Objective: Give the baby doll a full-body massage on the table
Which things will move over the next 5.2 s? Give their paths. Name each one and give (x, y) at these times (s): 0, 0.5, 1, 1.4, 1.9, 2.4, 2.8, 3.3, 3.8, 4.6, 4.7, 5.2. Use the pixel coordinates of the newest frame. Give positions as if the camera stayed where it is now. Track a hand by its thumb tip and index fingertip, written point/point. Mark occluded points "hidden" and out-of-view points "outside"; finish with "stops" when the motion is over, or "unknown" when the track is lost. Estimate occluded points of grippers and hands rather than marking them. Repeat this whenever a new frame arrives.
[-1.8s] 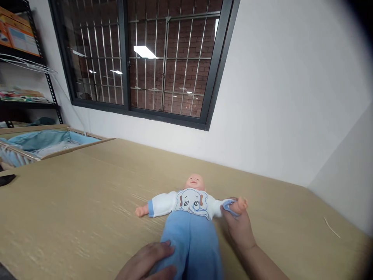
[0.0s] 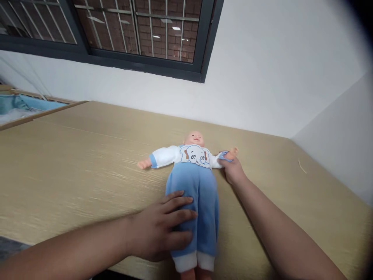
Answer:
baby doll in blue and white outfit: (193, 174) (192, 174) (190, 174) (192, 182) (192, 183) (193, 174) (192, 175) (191, 176) (187, 185) stops
left hand: (181, 246)/(190, 240) (181, 247)/(190, 248) (175, 217)/(184, 207) (175, 210)/(188, 208) (181, 210)/(190, 201) (175, 243)/(192, 246) (181, 243)/(192, 246) (177, 229)/(190, 228) (175, 215)/(190, 215) (180, 264)/(194, 245) (183, 267)/(195, 256) (179, 264)/(195, 256)

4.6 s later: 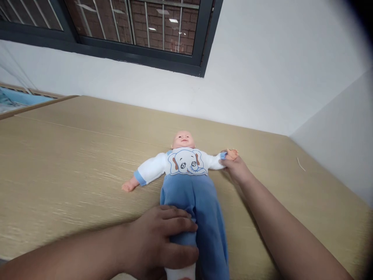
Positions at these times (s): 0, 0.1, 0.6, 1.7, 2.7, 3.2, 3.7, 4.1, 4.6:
left hand: (180, 277)/(196, 256) (184, 279)/(197, 266) (179, 274)/(197, 266) (179, 221)/(196, 213) (187, 268)/(195, 254) (182, 236)/(196, 218) unknown
right hand: (220, 162)/(221, 158) (223, 161)/(222, 156) (228, 162)/(227, 156) (209, 166)/(209, 166) (229, 164)/(224, 154) (211, 157)/(216, 152) (210, 167)/(208, 164) (210, 168)/(208, 164) (219, 156)/(219, 153)

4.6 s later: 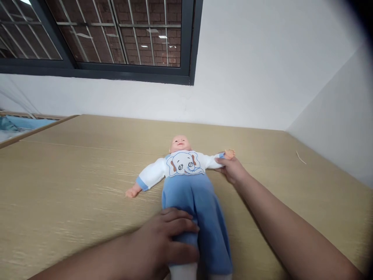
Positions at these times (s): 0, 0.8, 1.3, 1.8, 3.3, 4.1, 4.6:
baby doll in blue and white outfit: (186, 185) (187, 186) (186, 193) (186, 192) (188, 192) (189, 191) (186, 190)
left hand: (182, 267)/(197, 257) (177, 237)/(191, 230) (181, 223)/(189, 212) (177, 243)/(193, 233) (182, 237)/(194, 233) outside/(197, 278) outside/(193, 260)
right hand: (216, 158)/(217, 155) (214, 163)/(215, 159) (211, 170)/(208, 171) (212, 169)/(213, 166) (211, 170)/(211, 170) (219, 164)/(221, 164) (240, 173)/(229, 165)

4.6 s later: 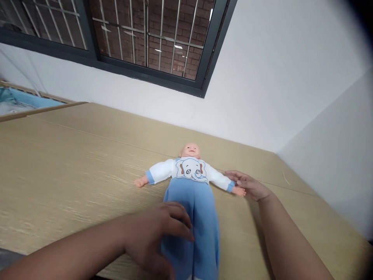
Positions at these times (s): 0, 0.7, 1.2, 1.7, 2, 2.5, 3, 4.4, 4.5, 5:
left hand: outside/(196, 244) (152, 182)/(155, 169) (160, 175)/(161, 159) (163, 153)/(165, 153) (179, 169)/(174, 162) (182, 158)/(178, 156) (182, 163)/(177, 161) (186, 171)/(185, 164) stops
right hand: (236, 182)/(226, 174) (211, 273)/(197, 253) outside/(193, 265) outside/(195, 266) outside/(197, 264) outside/(196, 266) (189, 275)/(186, 261) (204, 209)/(202, 192) (203, 204)/(200, 189) (208, 210)/(203, 192)

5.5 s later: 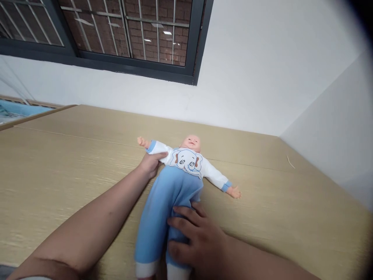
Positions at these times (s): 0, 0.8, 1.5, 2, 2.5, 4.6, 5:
right hand: (177, 257)/(172, 248) (193, 208)/(189, 189) (198, 211)/(182, 192) (187, 245)/(176, 231) (172, 260)/(166, 251) (177, 252)/(170, 248) (191, 217)/(189, 196)

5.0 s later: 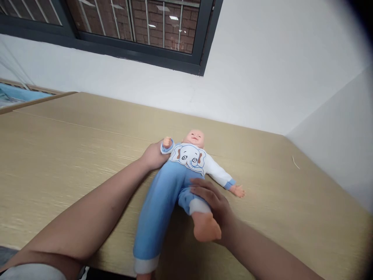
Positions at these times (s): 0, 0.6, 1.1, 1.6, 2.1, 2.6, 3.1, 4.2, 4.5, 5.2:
left hand: (175, 153)/(171, 152) (178, 159)/(173, 154) (171, 150)/(168, 145) (172, 149)/(168, 145) (175, 153)/(172, 152) (178, 157)/(175, 155) unknown
right hand: (192, 213)/(191, 192) (188, 207)/(183, 187) (184, 245)/(173, 227) (171, 250)/(164, 244) (194, 222)/(191, 205) (193, 200)/(186, 183) (188, 234)/(177, 220) (192, 205)/(189, 185) (190, 203)/(187, 186) (189, 240)/(172, 227)

